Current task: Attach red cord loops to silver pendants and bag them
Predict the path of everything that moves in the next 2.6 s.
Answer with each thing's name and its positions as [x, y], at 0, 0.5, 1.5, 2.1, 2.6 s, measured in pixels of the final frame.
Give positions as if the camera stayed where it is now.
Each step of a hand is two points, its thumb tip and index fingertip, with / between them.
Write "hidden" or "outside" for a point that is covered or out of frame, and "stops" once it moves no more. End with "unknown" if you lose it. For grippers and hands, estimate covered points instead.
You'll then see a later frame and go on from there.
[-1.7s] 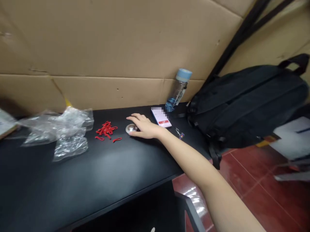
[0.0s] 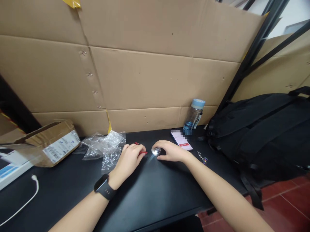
round silver pendant: [156, 151] [155, 151] [148, 150] stops
right hand: [158, 159]/[153, 149] [158, 155]/[153, 147] [149, 158]/[148, 144] [149, 158]/[148, 145] [148, 160]/[148, 146]

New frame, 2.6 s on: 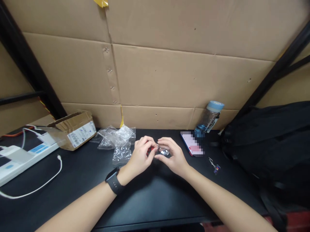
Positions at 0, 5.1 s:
right hand: [157, 159]/[159, 144] [193, 128]/[173, 141]

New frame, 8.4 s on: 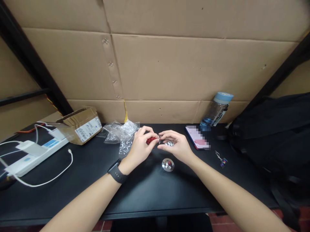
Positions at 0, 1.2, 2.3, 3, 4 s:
red cord loop: [155, 139] [159, 140] [163, 141] [162, 141] [159, 148]
left hand: [157, 138]/[158, 140] [160, 141]/[160, 142] [163, 148]/[161, 134] [161, 147]/[159, 136] [158, 149]/[159, 150]
right hand: [159, 149]/[161, 141] [163, 144]/[164, 145] [165, 142]/[167, 144] [163, 141]/[163, 142] [171, 169]/[168, 160]

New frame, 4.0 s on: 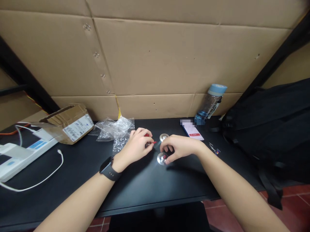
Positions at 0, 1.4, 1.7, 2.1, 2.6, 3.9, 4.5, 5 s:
round silver pendant: [162, 159] [161, 139] [160, 138] [157, 137] [156, 136] [160, 130] [159, 130] [157, 139]
round silver pendant: hidden [154, 141] [153, 137] [155, 136] [153, 136] [152, 130] [153, 129] [156, 139]
red cord loop: [165, 157] [165, 136] [166, 134] [161, 136] hidden [165, 129] [165, 128] [159, 138]
red cord loop: [154, 142] [151, 138] [149, 134] [151, 135] [150, 135] [149, 130] [150, 130] [154, 139]
left hand: [152, 144]/[154, 145] [152, 137]/[153, 138] [150, 133]/[151, 135] [152, 134]/[152, 136] [151, 134]/[151, 136] [147, 130]/[149, 131] [147, 130]/[149, 131] [154, 138]/[155, 140]
right hand: [167, 162]/[164, 154] [166, 138]/[166, 138] [165, 137]/[165, 138] [160, 137]/[160, 139] [161, 135]/[161, 137] [164, 131]/[165, 132] [162, 130]/[163, 132] [158, 139]/[159, 140]

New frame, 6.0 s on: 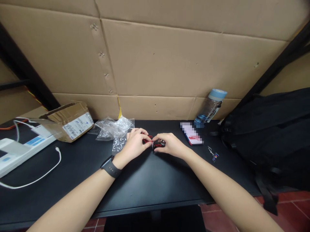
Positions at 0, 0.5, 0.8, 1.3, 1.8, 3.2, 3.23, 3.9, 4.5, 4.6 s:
round silver pendant: [154, 145] [152, 144] [153, 141] [156, 137] [159, 133] [169, 153] [170, 153] [166, 152] [162, 155] [160, 155]
round silver pendant: [153, 145] [152, 144] [152, 141] [155, 137] [159, 133] [169, 154] [169, 154] [166, 153] [162, 156] [160, 156]
red cord loop: [158, 146] [158, 145] [158, 140] [161, 137] [162, 133] [169, 150] [169, 150] [165, 150] [162, 151] [161, 151]
small clear plastic bag: [119, 144] [119, 144] [119, 144] [126, 149] [143, 158] [156, 152] [156, 152] [155, 153] stops
left hand: [151, 142]/[151, 143] [140, 135]/[142, 132] [126, 138]/[127, 137] [124, 153]/[131, 140] [147, 154]/[146, 153] [150, 174]/[163, 162] [151, 174]/[164, 163] [155, 178]/[166, 162] stops
right hand: [155, 150]/[153, 142] [152, 150]/[152, 141] [153, 146]/[152, 138] [157, 142]/[155, 134] [161, 138]/[159, 130] [173, 162]/[167, 154] [172, 161]/[168, 154] [168, 162]/[165, 154] [168, 158]/[162, 154] [165, 158]/[161, 153]

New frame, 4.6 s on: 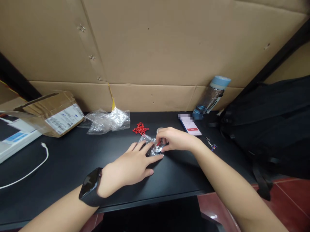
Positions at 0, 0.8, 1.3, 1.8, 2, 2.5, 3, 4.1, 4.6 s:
round silver pendant: [157, 148] [155, 144] [152, 143] [145, 143] [147, 145] [148, 144] stops
round silver pendant: [157, 149] [155, 145] [152, 144] [145, 144] [147, 146] [148, 145] stops
red cord loop: [158, 144] [154, 143] [152, 143] [144, 143] [147, 144] [148, 143] [150, 142] stops
small clear plastic bag: [150, 146] [150, 145] [148, 145] [149, 151] [150, 154] [144, 156] [150, 143] stops
left hand: [152, 170]/[163, 156] [148, 171]/[160, 156] [148, 173]/[158, 159] [145, 177]/[159, 169] [142, 175]/[149, 175] [136, 149]/[139, 145] [145, 143]/[143, 143] unknown
right hand: [163, 150]/[158, 146] [157, 147]/[157, 137] [155, 148]/[155, 139] [151, 146]/[152, 140] [153, 151]/[151, 145] [151, 154]/[150, 153] [157, 141]/[157, 142] [158, 141]/[153, 138] [160, 143]/[154, 142]

